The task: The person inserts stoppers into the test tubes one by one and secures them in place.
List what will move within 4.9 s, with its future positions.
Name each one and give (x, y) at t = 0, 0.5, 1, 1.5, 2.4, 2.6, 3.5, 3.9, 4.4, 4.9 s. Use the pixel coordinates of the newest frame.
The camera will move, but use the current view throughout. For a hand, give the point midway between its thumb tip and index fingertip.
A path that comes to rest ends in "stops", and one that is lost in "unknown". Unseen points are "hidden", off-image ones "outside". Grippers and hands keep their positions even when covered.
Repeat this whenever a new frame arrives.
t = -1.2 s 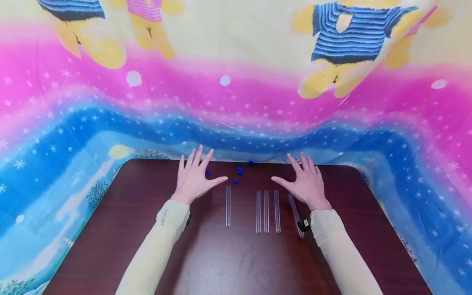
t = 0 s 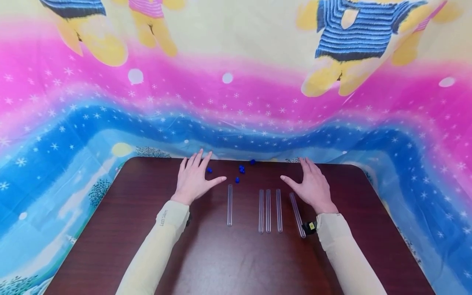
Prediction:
left hand: (220, 164) (218, 168) (215, 171) (213, 172) (213, 167) (212, 168) (212, 173) (213, 173) (214, 172) (216, 171)
right hand: (295, 167) (299, 174) (299, 181) (298, 195) (298, 203) (298, 204) (297, 205) (298, 206) stops

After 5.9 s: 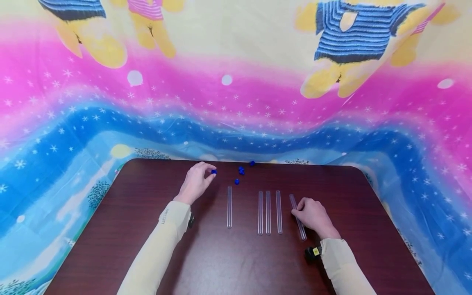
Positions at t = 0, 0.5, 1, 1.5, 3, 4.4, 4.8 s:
clear test tube: (299, 217) (301, 213) (297, 204) (294, 198) (280, 191) (271, 188) (268, 188)
blue stopper: (214, 171) (216, 170) (218, 171) (220, 169) (232, 165) (240, 166) (242, 167)
left hand: (217, 172) (220, 170) (222, 171) (224, 168) (237, 165) (241, 168) (243, 170)
right hand: (299, 213) (300, 207) (298, 202) (297, 196) (281, 188) (272, 187) (269, 187)

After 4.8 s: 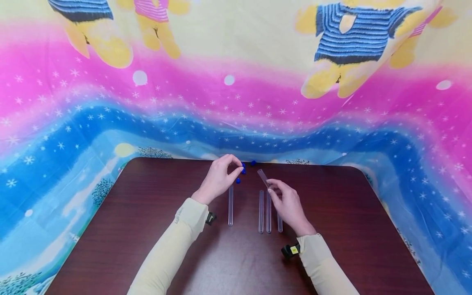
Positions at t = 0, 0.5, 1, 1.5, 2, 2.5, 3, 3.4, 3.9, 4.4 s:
clear test tube: (268, 186) (264, 185) (261, 187) stops
blue stopper: (243, 166) (247, 170) stops
right hand: (270, 186) (266, 186) (264, 187) stops

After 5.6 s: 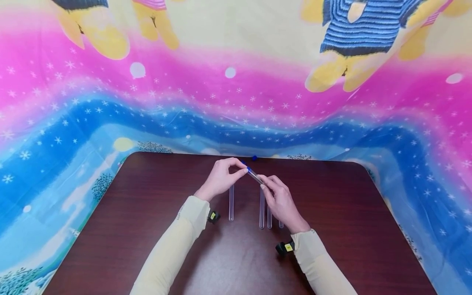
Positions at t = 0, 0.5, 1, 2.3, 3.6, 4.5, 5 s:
clear test tube: (261, 182) (261, 182) (262, 180) (267, 182) (282, 183) (303, 183) (308, 184)
blue stopper: (249, 170) (248, 170) (249, 168) (257, 167) (274, 167) (295, 167) (302, 168)
right hand: (261, 180) (261, 181) (262, 179) (269, 180) (284, 182) (304, 182) (310, 183)

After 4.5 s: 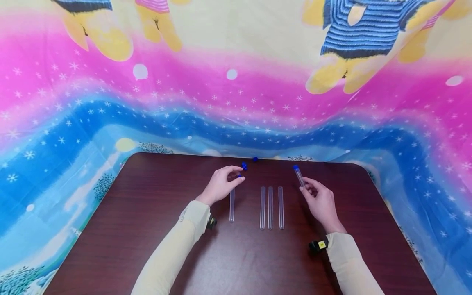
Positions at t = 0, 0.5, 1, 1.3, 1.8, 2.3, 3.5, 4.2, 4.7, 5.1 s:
clear test tube: (303, 184) (308, 184) (311, 185) (313, 185) (319, 186) (319, 190) (317, 194) stops
blue stopper: (296, 168) (303, 169) (306, 170) (309, 170) (312, 169) (315, 176) (313, 178) stops
right hand: (305, 183) (311, 184) (314, 186) (317, 185) (321, 185) (322, 189) (320, 191) (322, 190) stops

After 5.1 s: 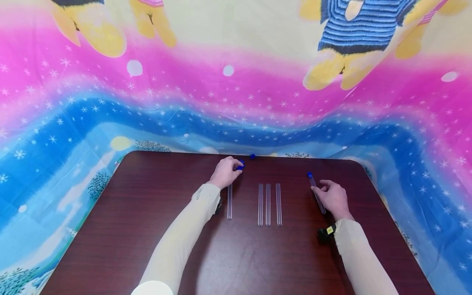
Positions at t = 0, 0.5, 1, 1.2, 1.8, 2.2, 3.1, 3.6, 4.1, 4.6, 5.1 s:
right hand: (320, 185) (317, 181) (312, 179) (310, 179) (300, 182) (293, 186) (285, 196) stops

